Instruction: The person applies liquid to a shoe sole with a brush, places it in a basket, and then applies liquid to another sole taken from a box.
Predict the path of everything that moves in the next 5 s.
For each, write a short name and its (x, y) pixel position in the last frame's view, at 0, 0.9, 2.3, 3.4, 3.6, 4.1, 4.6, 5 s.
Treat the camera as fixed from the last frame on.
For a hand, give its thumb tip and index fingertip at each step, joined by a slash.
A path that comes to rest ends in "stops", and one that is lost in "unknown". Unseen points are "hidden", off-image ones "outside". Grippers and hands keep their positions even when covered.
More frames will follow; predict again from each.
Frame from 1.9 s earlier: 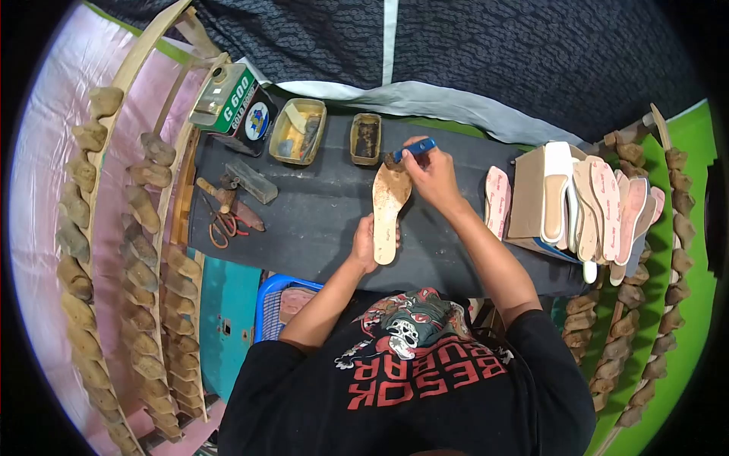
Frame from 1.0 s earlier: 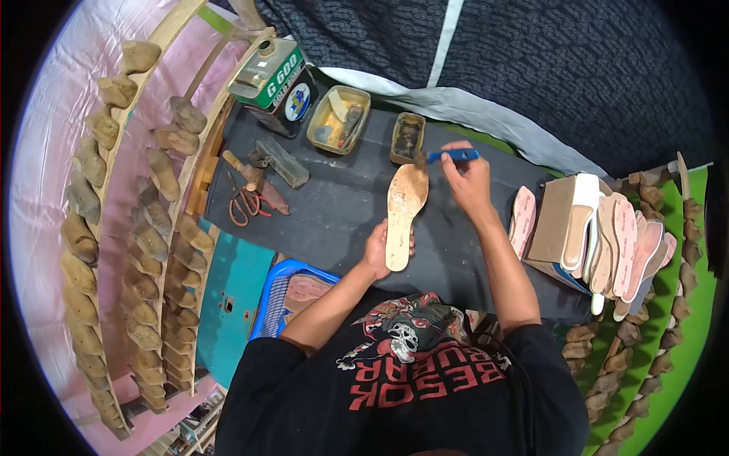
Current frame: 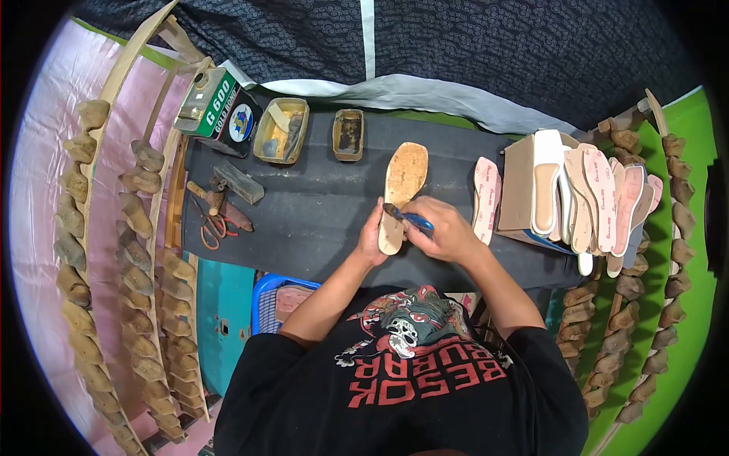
tan shoe insole: (400, 193) (412, 201) (414, 185) (418, 182) (417, 180) (416, 180) (420, 179) (421, 174)
blue-handled glue brush: (410, 219) (427, 202) (424, 203) (447, 190) (432, 206) (435, 206) (450, 193) (452, 197)
left hand: (376, 197)/(403, 201) (396, 204)/(412, 208) (393, 193)/(410, 182) (395, 190)/(413, 183) (393, 186)/(411, 178) (390, 185)/(408, 179) (395, 188)/(412, 179) (397, 185)/(412, 174)
right hand: (409, 226)/(406, 212) (420, 203)/(425, 194) (423, 208)/(426, 197) (439, 191)/(445, 189) (427, 204)/(431, 200) (431, 206)/(435, 202) (443, 192)/(447, 191) (445, 197)/(452, 190)

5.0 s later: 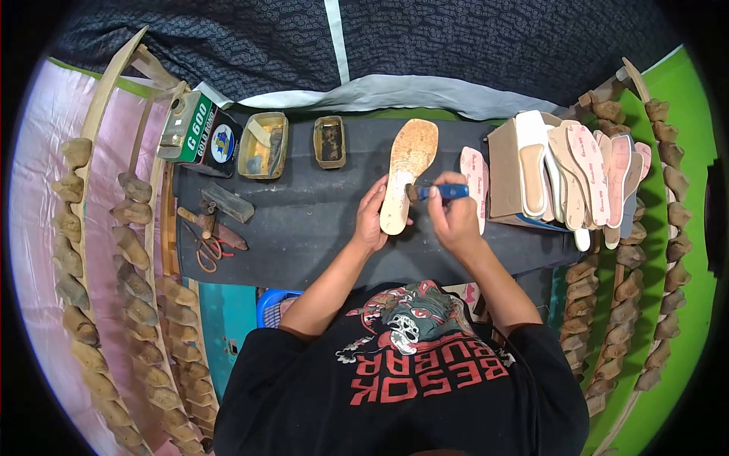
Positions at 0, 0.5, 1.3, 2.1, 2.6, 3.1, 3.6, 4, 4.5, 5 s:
tan shoe insole: (406, 172) (410, 174) (408, 180) (418, 187) (417, 189) (418, 184) (409, 181) (403, 179) (404, 177) (403, 172)
blue-handled glue brush: (439, 192) (446, 195) (421, 215) (427, 211) (435, 199) (434, 196) (416, 203) (433, 204) (418, 218) (420, 219)
left hand: (383, 187)/(397, 173) (388, 189)/(400, 174) (380, 199)/(397, 175) (357, 189)/(411, 180) (382, 196)/(410, 185) (386, 200)/(410, 181) (380, 203)/(398, 178) (375, 201)/(396, 179) stops
right hand: (431, 193)/(438, 185) (439, 191)/(446, 186) (414, 221)/(420, 208) (419, 214)/(425, 202) (427, 202)/(435, 192) (424, 200)/(431, 188) (412, 209)/(413, 195) (428, 207)/(431, 197) (415, 220)/(415, 212) (416, 222)/(418, 211)

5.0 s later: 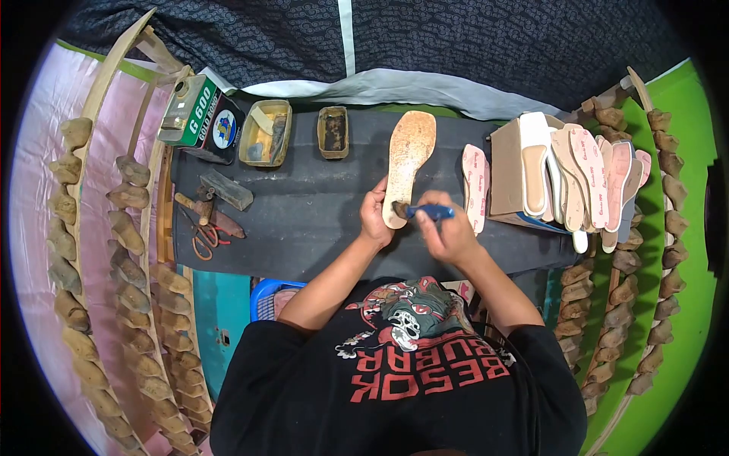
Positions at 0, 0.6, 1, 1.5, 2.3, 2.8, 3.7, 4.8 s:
tan shoe insole: (407, 165) (366, 196) (347, 199) (357, 186) (392, 165) (395, 162) (404, 160) (403, 154)
blue-handled glue brush: (425, 211) (378, 140) (345, 127) (377, 145) (409, 207) (411, 210) (418, 208) (441, 203)
left hand: (380, 188)/(398, 166) (349, 210)/(368, 202) (330, 218)/(348, 206) (339, 204)/(359, 198) (372, 181)/(393, 173) (377, 181)/(399, 178) (385, 180)/(408, 176) (386, 174)/(405, 162)
right hand: (421, 214)/(423, 203) (374, 139)/(374, 137) (339, 126)/(344, 125) (374, 135)/(372, 139) (406, 214)/(409, 201) (409, 216)/(411, 203) (413, 211)/(418, 198) (436, 204)/(442, 195)

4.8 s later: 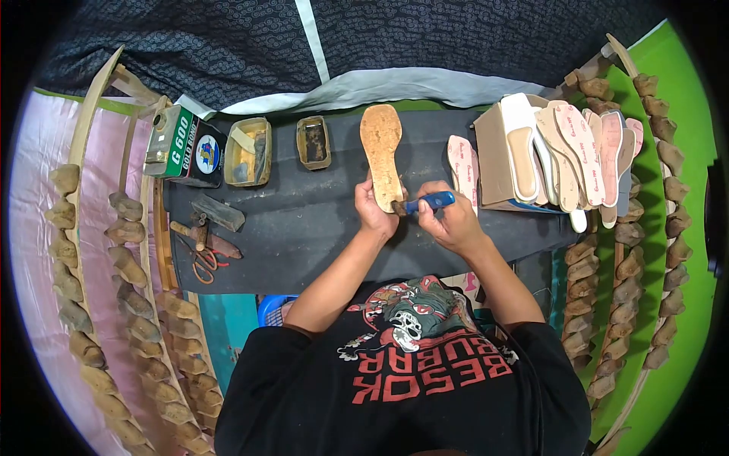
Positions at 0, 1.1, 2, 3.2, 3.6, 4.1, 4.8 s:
tan shoe insole: (383, 156) (393, 158) (361, 200) (323, 217) (362, 225) (399, 231) (307, 323)
blue-handled glue brush: (425, 203) (424, 207) (378, 148) (319, 152) stops
left hand: (369, 179)/(386, 164) (372, 179)/(387, 159) (343, 218)/(360, 201) (307, 240)/(322, 227) (351, 248)/(369, 235) (397, 259)/(397, 243) (313, 352)/(313, 338)
right hand: (418, 205)/(423, 195) (418, 211)/(422, 200) (374, 153)/(376, 145) (364, 164)/(359, 139) (379, 221)/(370, 221) (414, 230)/(409, 235) (316, 326)/(318, 330)

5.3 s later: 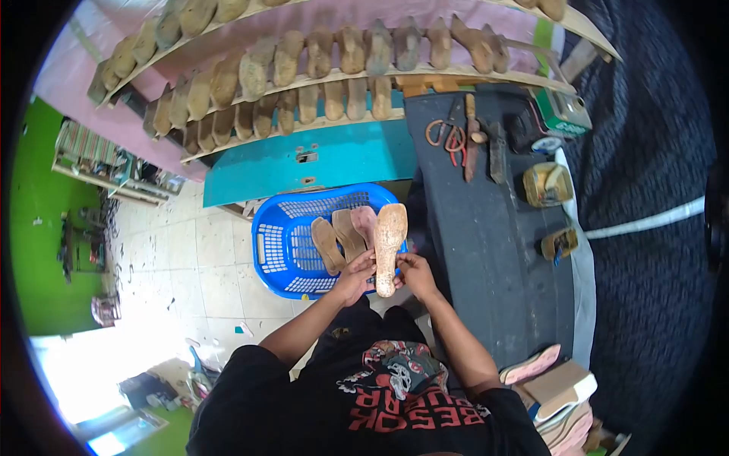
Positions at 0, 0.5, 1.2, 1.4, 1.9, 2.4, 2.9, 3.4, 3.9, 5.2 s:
tan shoe insole: (388, 246) (346, 259) (319, 238) (323, 240) (328, 241) (328, 241) (328, 241) (328, 241) (328, 241) hidden
pink printed shoe insole: (532, 366) (532, 366) (532, 366) (532, 366) (532, 366) (532, 366) (532, 366) (532, 366) (535, 366) (534, 346)
left hand: (376, 264)/(380, 250) (342, 280)/(338, 269) (314, 254)/(312, 246) (323, 250)/(323, 247) (331, 267)/(333, 264) (367, 269)/(374, 268) (440, 321)/(447, 321) (492, 335)/(496, 329) (530, 366)/(526, 355) (542, 340)/(534, 352)
right hand: (397, 262)/(392, 260) (352, 278)/(352, 268) (316, 253)/(315, 248) (317, 249)/(315, 247) (355, 265)/(357, 263) (381, 282)/(381, 274) (422, 347)/(428, 335) (481, 360)/(497, 350) (510, 375)/(522, 380) (511, 365)/(524, 369)

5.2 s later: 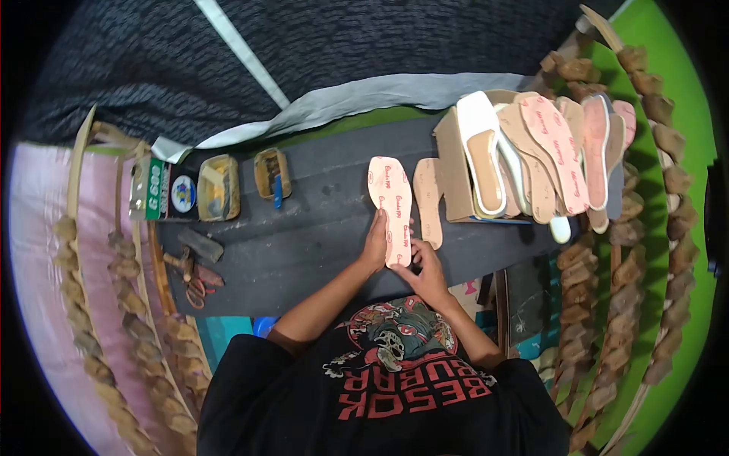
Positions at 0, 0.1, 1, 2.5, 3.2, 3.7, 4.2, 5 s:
blue-handled glue brush: (277, 186) (277, 186) (277, 186) (351, 173) (371, 176) (376, 169) (382, 175) (372, 229)
pink printed shoe insole: (393, 209) (385, 213) (316, 247) (342, 241) (360, 226) (362, 226) (377, 229) (365, 215)
left hand: (378, 208)/(401, 208) (371, 212)/(395, 213) (294, 247)/(322, 240) (323, 247)/(355, 243) (338, 228)/(370, 229) (341, 227)/(372, 230) (356, 228)/(386, 233) (344, 217)/(372, 221)
right hand: (397, 265)/(411, 241) (402, 257)/(410, 237) (285, 218)/(270, 189) (342, 174)/(347, 170) (360, 182)/(368, 175) (366, 171)/(372, 165) (373, 178)/(378, 171) (367, 236)/(370, 222)

